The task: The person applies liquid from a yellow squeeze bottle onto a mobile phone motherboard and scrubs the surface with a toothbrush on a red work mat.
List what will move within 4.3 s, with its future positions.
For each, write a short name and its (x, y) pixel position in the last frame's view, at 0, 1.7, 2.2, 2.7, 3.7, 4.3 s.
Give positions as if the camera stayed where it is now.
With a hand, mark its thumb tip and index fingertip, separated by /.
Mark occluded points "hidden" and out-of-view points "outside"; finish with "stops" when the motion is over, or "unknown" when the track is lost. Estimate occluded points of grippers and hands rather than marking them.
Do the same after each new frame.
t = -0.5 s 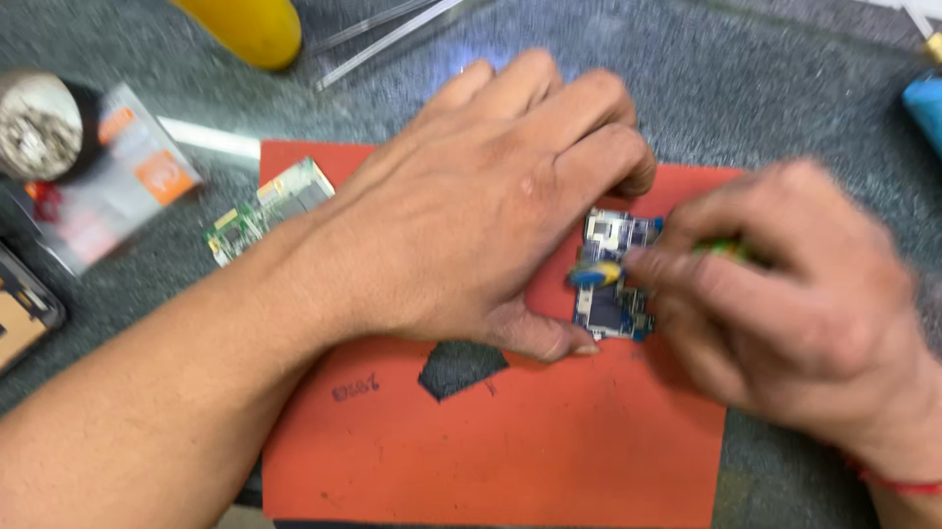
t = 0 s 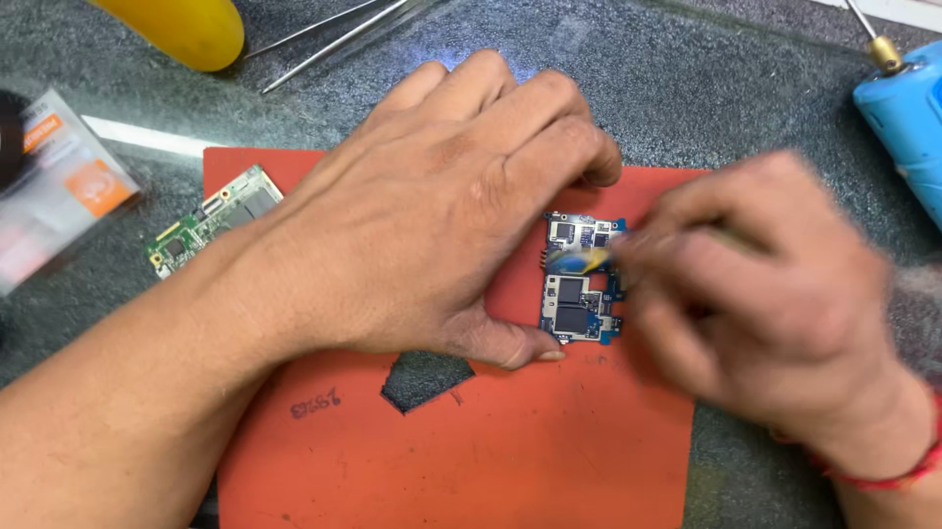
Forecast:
blue, yellow and green toothbrush: (598, 259) (634, 284) (754, 202) (756, 195) (686, 223) (655, 308)
left hand: (522, 345)/(595, 179) (546, 339)/(593, 202) unknown
right hand: (643, 257)/(633, 248) (706, 274)/(712, 263) (769, 237)/(765, 213) (752, 231)/(746, 204) (732, 236)/(719, 204) (728, 298)/(721, 289)

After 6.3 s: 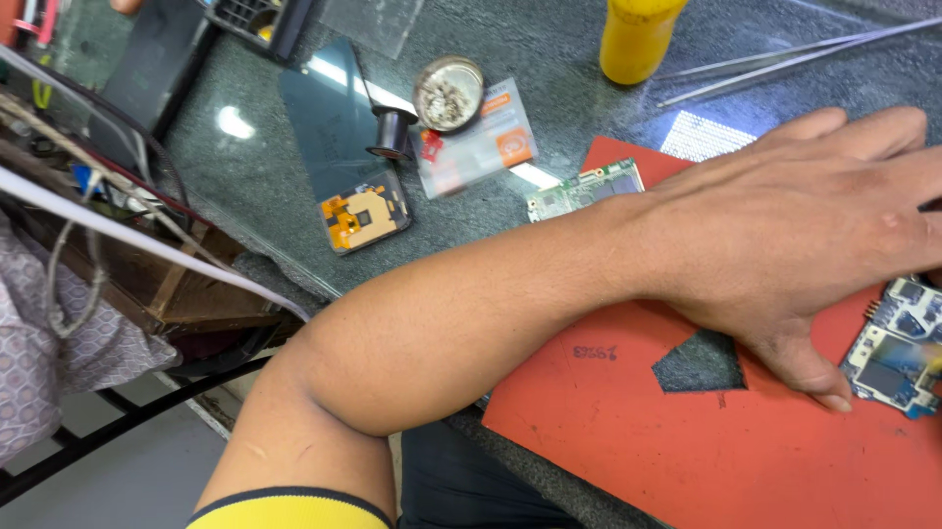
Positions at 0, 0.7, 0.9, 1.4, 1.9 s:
blue, yellow and green toothbrush: (930, 363) (890, 367) (875, 365) (916, 361) (871, 355)
left hand: (827, 395)/outside (802, 382)/(921, 249) (798, 385)/(917, 251) (802, 382)/(917, 250) (790, 374)/(913, 250)
right hand: (831, 356)/(829, 336) outside (940, 385)/outside outside outside

